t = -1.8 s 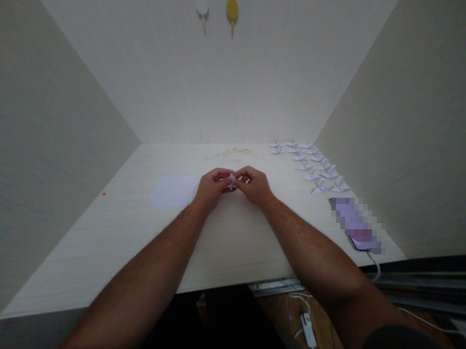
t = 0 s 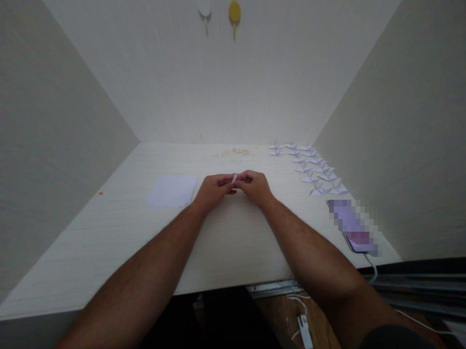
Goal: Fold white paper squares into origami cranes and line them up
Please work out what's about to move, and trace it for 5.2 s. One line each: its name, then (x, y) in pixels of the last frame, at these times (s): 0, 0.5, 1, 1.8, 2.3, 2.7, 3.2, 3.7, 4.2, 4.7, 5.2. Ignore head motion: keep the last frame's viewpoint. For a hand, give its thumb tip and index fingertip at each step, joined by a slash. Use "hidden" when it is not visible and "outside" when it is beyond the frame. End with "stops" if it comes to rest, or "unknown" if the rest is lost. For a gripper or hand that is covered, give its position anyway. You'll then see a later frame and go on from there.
right hand: (234, 183)/(236, 182) (233, 183)/(236, 182) (235, 182)/(238, 183) (238, 181)/(240, 179) (242, 181)/(239, 179) (237, 178)/(240, 176) (239, 178)/(239, 179) (239, 178)/(238, 177) (238, 176)/(240, 175) (238, 177)/(240, 177) (243, 176)/(239, 174)

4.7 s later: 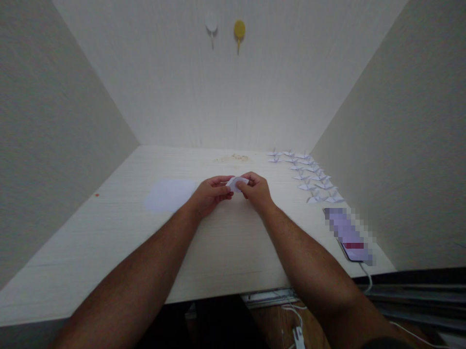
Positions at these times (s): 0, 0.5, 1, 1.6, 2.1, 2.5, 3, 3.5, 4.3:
partly folded white origami paper: (235, 183) (234, 185) (235, 186) (239, 187) (235, 185) (233, 181) (229, 184) (226, 184) (225, 186)
right hand: (237, 183)/(239, 183) (242, 182)/(238, 180) (241, 186)/(237, 180) (241, 185)/(237, 186) (241, 182)/(243, 171) (234, 184)/(238, 180) (230, 189)/(235, 180) (231, 186)/(232, 187) (231, 187)/(234, 192)

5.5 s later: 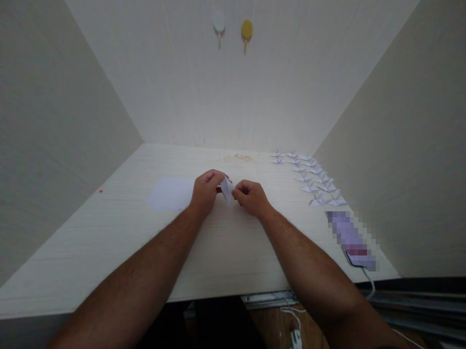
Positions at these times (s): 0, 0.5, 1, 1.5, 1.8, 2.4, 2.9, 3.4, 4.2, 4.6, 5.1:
partly folded white origami paper: (227, 190) (229, 185) (231, 186) (236, 183) (237, 184) (233, 183) (235, 182) stops
left hand: (224, 176)/(227, 179) (235, 185)/(231, 177) (238, 189)/(233, 180) (233, 179)/(234, 184) (235, 180)/(235, 184) (232, 178)/(232, 182) (236, 178)/(232, 184) (233, 178)/(231, 183) (236, 181)/(233, 187) stops
right hand: (233, 191)/(236, 196) (234, 188)/(238, 193) (234, 186)/(238, 189) (241, 178)/(244, 182) (240, 179)/(244, 182) (234, 186)/(237, 184) (234, 184)/(240, 188) (240, 180)/(240, 179) (243, 179)/(244, 179) (246, 178)/(246, 177) (242, 176)/(242, 178)

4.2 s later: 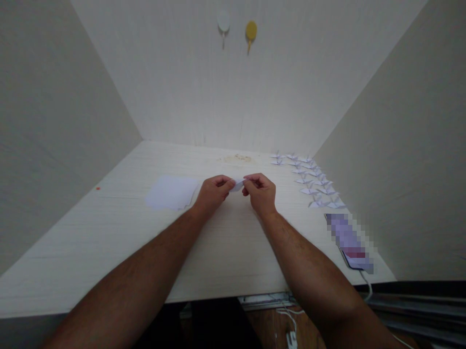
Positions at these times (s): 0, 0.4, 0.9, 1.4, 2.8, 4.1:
right hand: (245, 180)/(245, 180) (247, 178)/(247, 178) (243, 177)/(243, 178) (236, 183)/(241, 185) (244, 177)/(243, 180) (235, 183)/(242, 187)

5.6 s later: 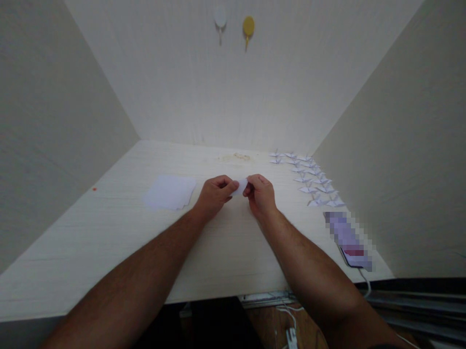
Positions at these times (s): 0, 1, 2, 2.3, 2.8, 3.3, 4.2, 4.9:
left hand: (240, 182)/(232, 191) (241, 186)/(236, 192) (240, 184)/(235, 190) (239, 183)/(235, 190) (239, 184)/(237, 193) (243, 192)/(240, 196) (243, 191)/(239, 196) (238, 184)/(235, 191)

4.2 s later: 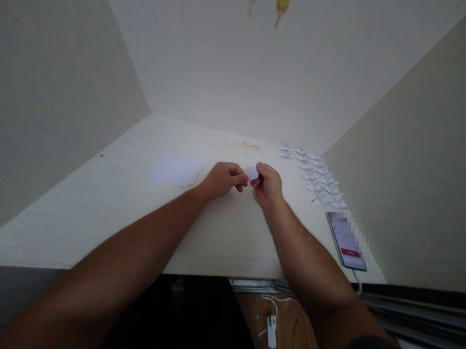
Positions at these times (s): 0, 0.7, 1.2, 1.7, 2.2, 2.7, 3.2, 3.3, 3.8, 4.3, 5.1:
partly folded white origami paper: (251, 174) (251, 169) (245, 168) (243, 170) (242, 167) (243, 171) stops
left hand: (250, 179)/(246, 183) (246, 171)/(242, 178) (242, 171)/(242, 162) (241, 170)/(238, 173) (241, 170)/(238, 161) (241, 172)/(241, 168) (239, 173)/(239, 169) (239, 171)/(239, 169) (242, 170)/(238, 160) (242, 169)/(238, 171) (244, 171)/(240, 175)
right hand: (257, 163)/(261, 174) (260, 157)/(261, 170) (248, 167)/(250, 162) (245, 170)/(249, 169) (244, 171)/(248, 165) (244, 172)/(246, 171) (245, 175)/(245, 173) (246, 176)/(245, 174) (244, 168)/(246, 172) (242, 171)/(245, 173) (244, 172)/(248, 178)

